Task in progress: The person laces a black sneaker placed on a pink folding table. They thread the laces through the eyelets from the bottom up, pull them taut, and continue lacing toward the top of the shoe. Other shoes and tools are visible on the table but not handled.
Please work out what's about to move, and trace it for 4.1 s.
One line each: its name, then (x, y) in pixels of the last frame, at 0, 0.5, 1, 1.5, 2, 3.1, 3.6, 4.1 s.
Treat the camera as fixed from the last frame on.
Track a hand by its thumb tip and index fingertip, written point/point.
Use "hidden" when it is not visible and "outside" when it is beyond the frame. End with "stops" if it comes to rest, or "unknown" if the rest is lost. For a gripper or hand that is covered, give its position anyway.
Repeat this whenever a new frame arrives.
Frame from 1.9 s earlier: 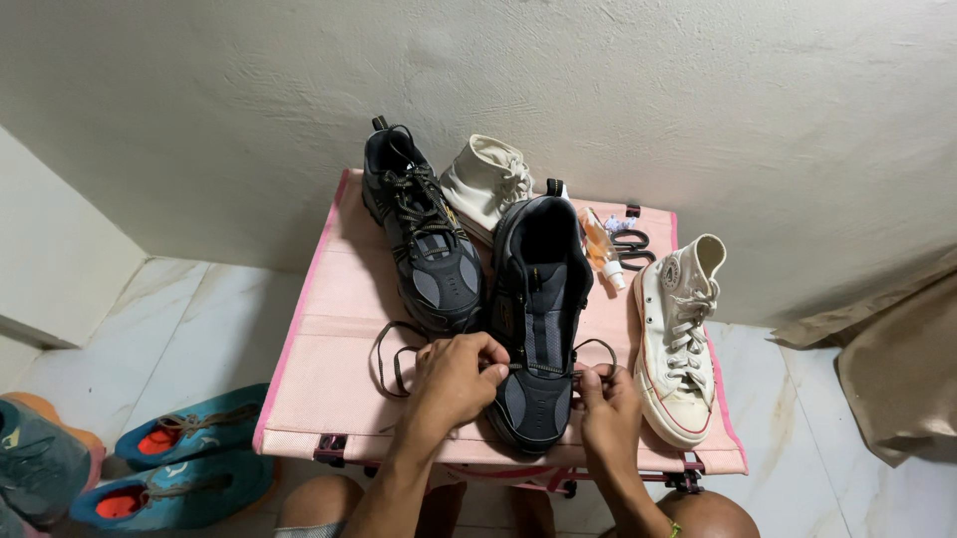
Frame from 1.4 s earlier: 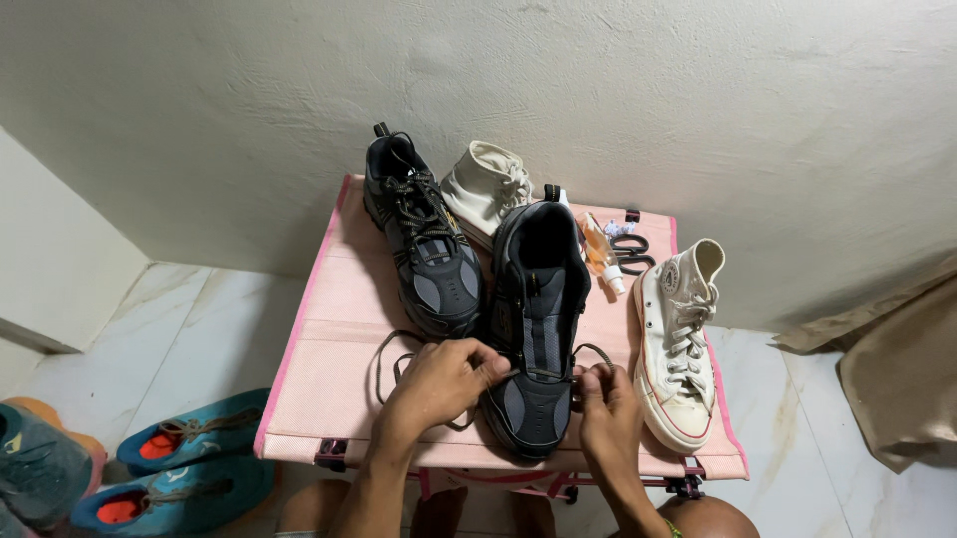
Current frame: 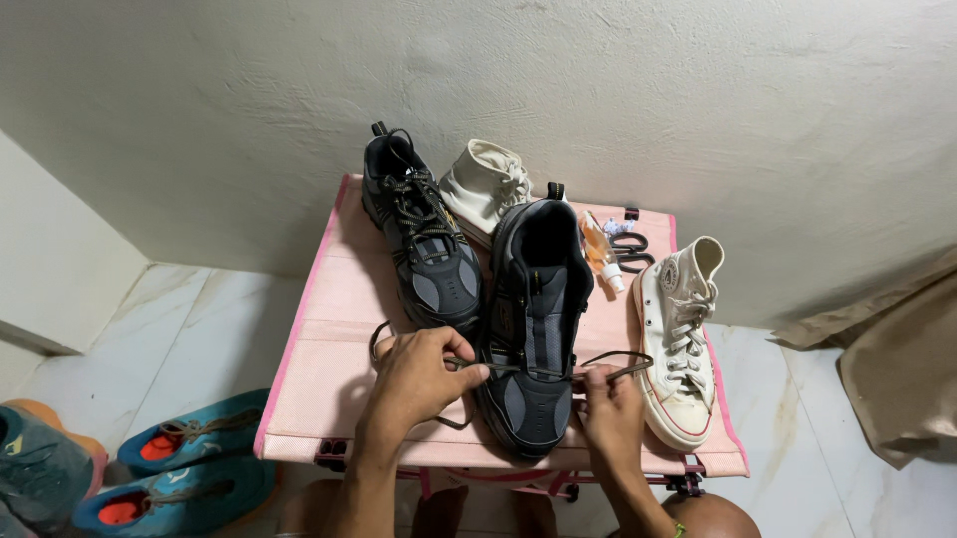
left hand: (488, 372)/(471, 362) (505, 384)/(463, 401) (520, 358)/(503, 350) (507, 335)/(491, 338) (489, 322)/(482, 330) (451, 317)/(468, 326) (510, 374)/(486, 333) (498, 345)/(492, 343)
right hand: (593, 366)/(583, 381) (572, 377)/(570, 377) (576, 374)/(571, 375) (558, 380)/(572, 369) (565, 372)/(570, 370) (564, 374)/(572, 369) (564, 380)/(577, 367) (593, 368)/(575, 372)

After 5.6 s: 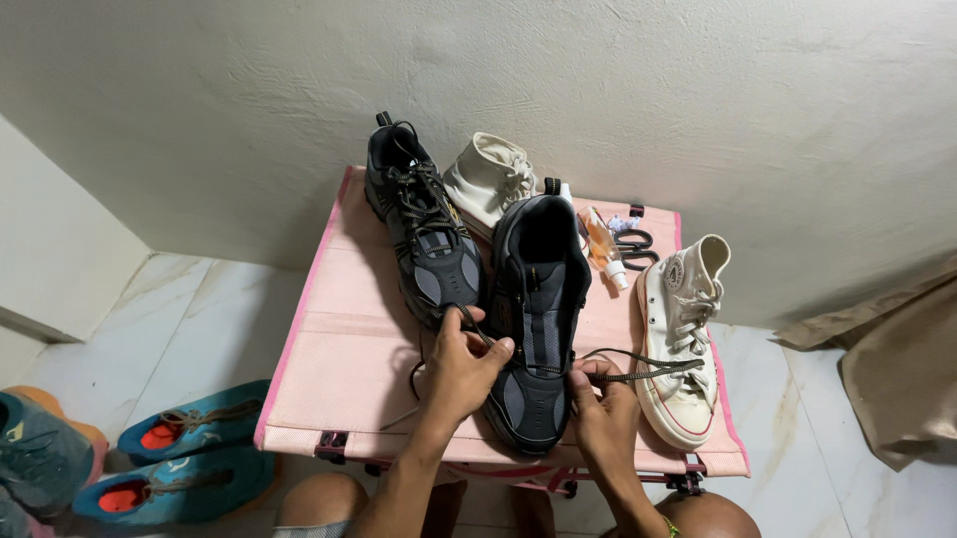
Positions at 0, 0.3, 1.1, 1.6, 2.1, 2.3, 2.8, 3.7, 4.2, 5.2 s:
left hand: (508, 343)/(482, 321) (502, 338)/(481, 331) (477, 305)/(469, 275) (457, 302)/(425, 263) (527, 338)/(492, 276) (522, 411)/(505, 290) (509, 370)/(501, 293) (436, 291)/(440, 271) (388, 280)/(400, 274) (531, 337)/(534, 332)
right hand: (577, 371)/(576, 374) (589, 361)/(576, 371) (573, 375)/(576, 370) (566, 376)/(573, 362) (556, 381)/(571, 359) (566, 375)/(574, 375) (570, 370)/(577, 366) (572, 372)/(573, 372) (580, 369)/(575, 374) (599, 352)/(628, 398)

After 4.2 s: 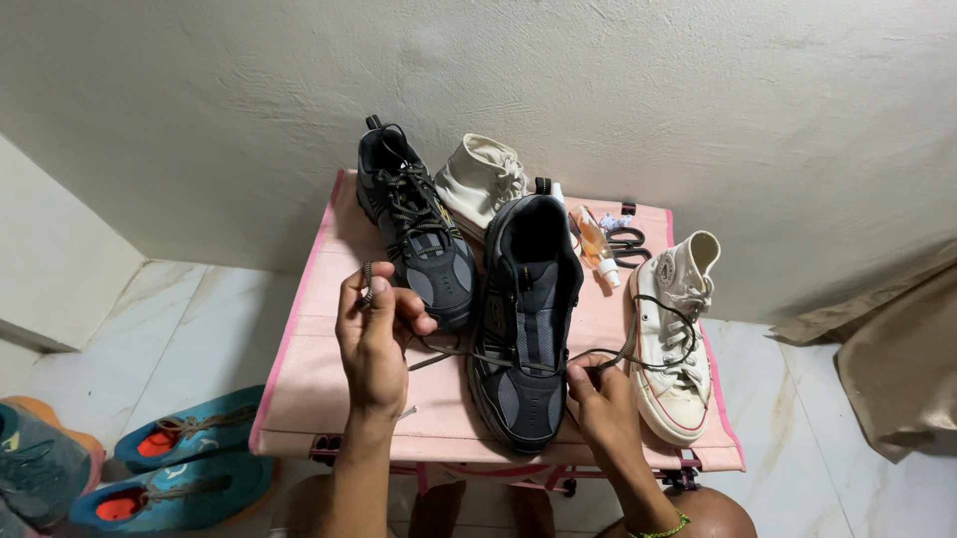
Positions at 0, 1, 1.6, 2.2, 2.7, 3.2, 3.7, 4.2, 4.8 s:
black shoelace: (531, 368) (540, 369) (541, 333) (561, 324) (560, 352) (541, 323) (549, 349) (543, 342) (538, 363)
left hand: (378, 280)/(390, 274) (522, 335)/(526, 330) (502, 330)/(508, 338) (471, 312)/(469, 346) (545, 370)/(534, 300) (437, 298)/(450, 290) (424, 309)/(444, 264) (495, 335)/(502, 338) (513, 362)/(521, 358)
right hand: (574, 366)/(569, 371) (591, 348)/(622, 394) (595, 339)/(602, 339) (692, 314)/(698, 320) (569, 358)/(572, 346) (613, 351)/(614, 334) (597, 357)/(593, 342) (593, 358)/(597, 345) (559, 365)/(563, 352)

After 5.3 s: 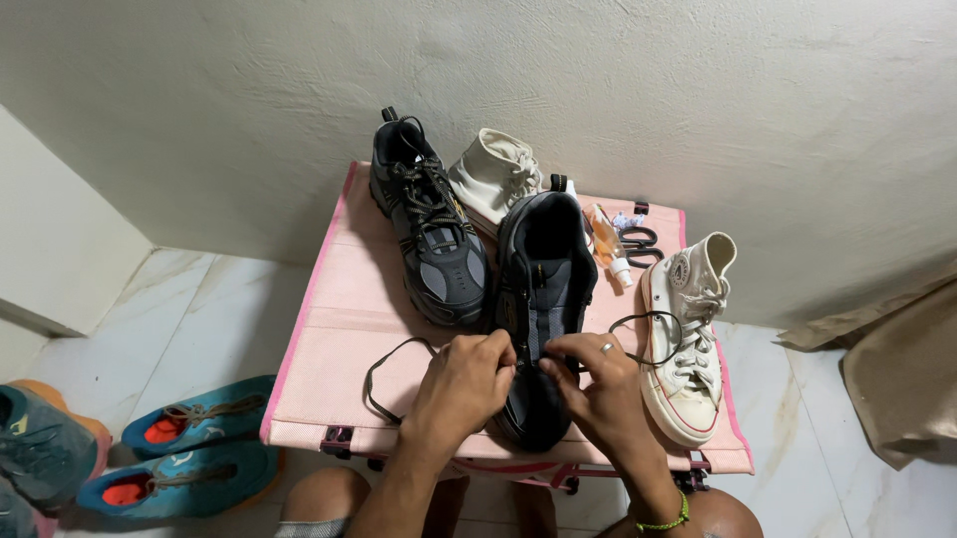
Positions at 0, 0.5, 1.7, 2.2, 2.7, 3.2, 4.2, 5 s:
black shoelace: (531, 362) (524, 354) (525, 365) (525, 357) (521, 355) (521, 353) (520, 354) (542, 341)
left hand: (510, 368)/(505, 367) (517, 355)/(511, 346) (513, 342)/(520, 339) (521, 337)/(515, 339) (521, 334)/(517, 340) (519, 332)/(514, 349) (518, 341)/(515, 350) (536, 336)/(536, 303)
right hand: (545, 361)/(548, 349) (537, 348)/(531, 339) (541, 371)/(542, 355) (535, 368)/(535, 360) (527, 366)/(525, 362) (525, 358)/(532, 367) (531, 346)/(531, 354) (545, 345)/(542, 347)

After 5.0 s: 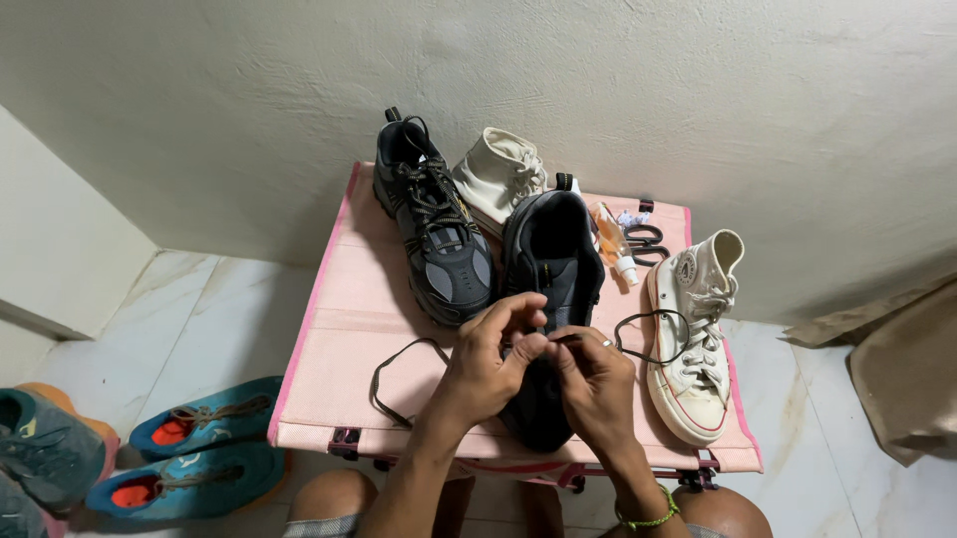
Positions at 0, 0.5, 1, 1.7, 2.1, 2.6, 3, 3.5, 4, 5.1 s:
black shoelace: (549, 339) (532, 326) (549, 346) (510, 324) (513, 338) (520, 365) (518, 393) (519, 349) (515, 348) (501, 346)
left hand: (543, 334)/(543, 301) (555, 345)/(551, 314) (538, 332)/(540, 326) (537, 319)/(537, 315) (529, 328)/(538, 322) (539, 320)/(539, 322) (540, 352)/(562, 307) (545, 318)/(537, 301) (511, 303)/(516, 306) (514, 321)/(495, 319)
right hand: (552, 343)/(549, 345) (540, 348)/(539, 339) (536, 349)/(540, 327) (531, 343)/(531, 327) (544, 335)/(540, 325) (538, 346)/(534, 336) (562, 337)/(561, 327) (542, 337)/(539, 334) (538, 348)/(539, 338) (530, 360)/(535, 349)

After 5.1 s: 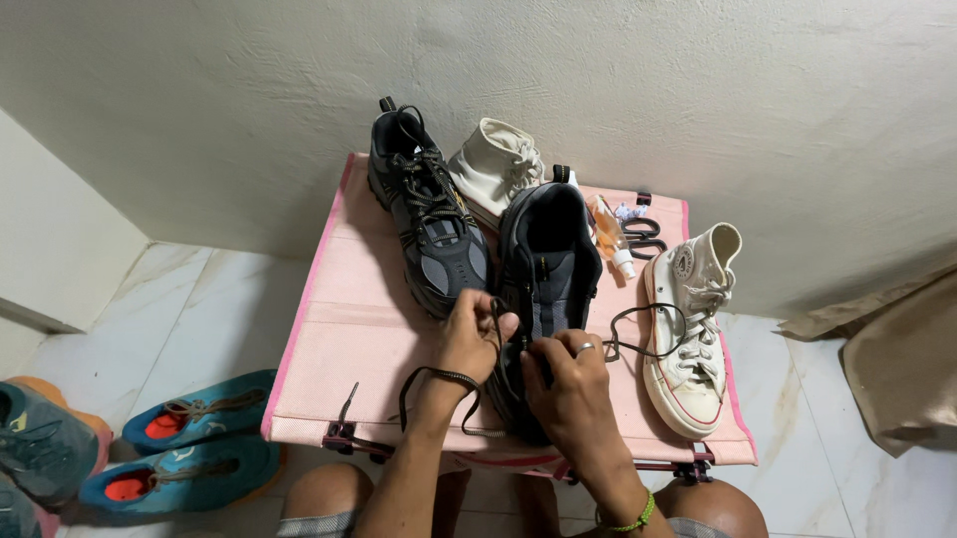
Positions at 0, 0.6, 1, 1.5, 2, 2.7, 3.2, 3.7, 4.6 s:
black shoelace: (498, 341) (405, 341) stops
left hand: (511, 316)/(492, 314) (527, 330)/(528, 306) (506, 331)/(518, 329) (524, 353)/(517, 341) (529, 357)/(515, 328) (519, 336)/(517, 337) (489, 345)/(502, 344) (509, 336)/(520, 334) (509, 335)/(517, 334)
right hand: (527, 355)/(532, 345) (523, 352)/(535, 350) (522, 351)/(534, 351) (546, 353)/(548, 353) (554, 351)/(556, 350) (526, 359)/(538, 351) (523, 350)/(530, 356) (524, 366)/(530, 359) (526, 365)/(529, 356)

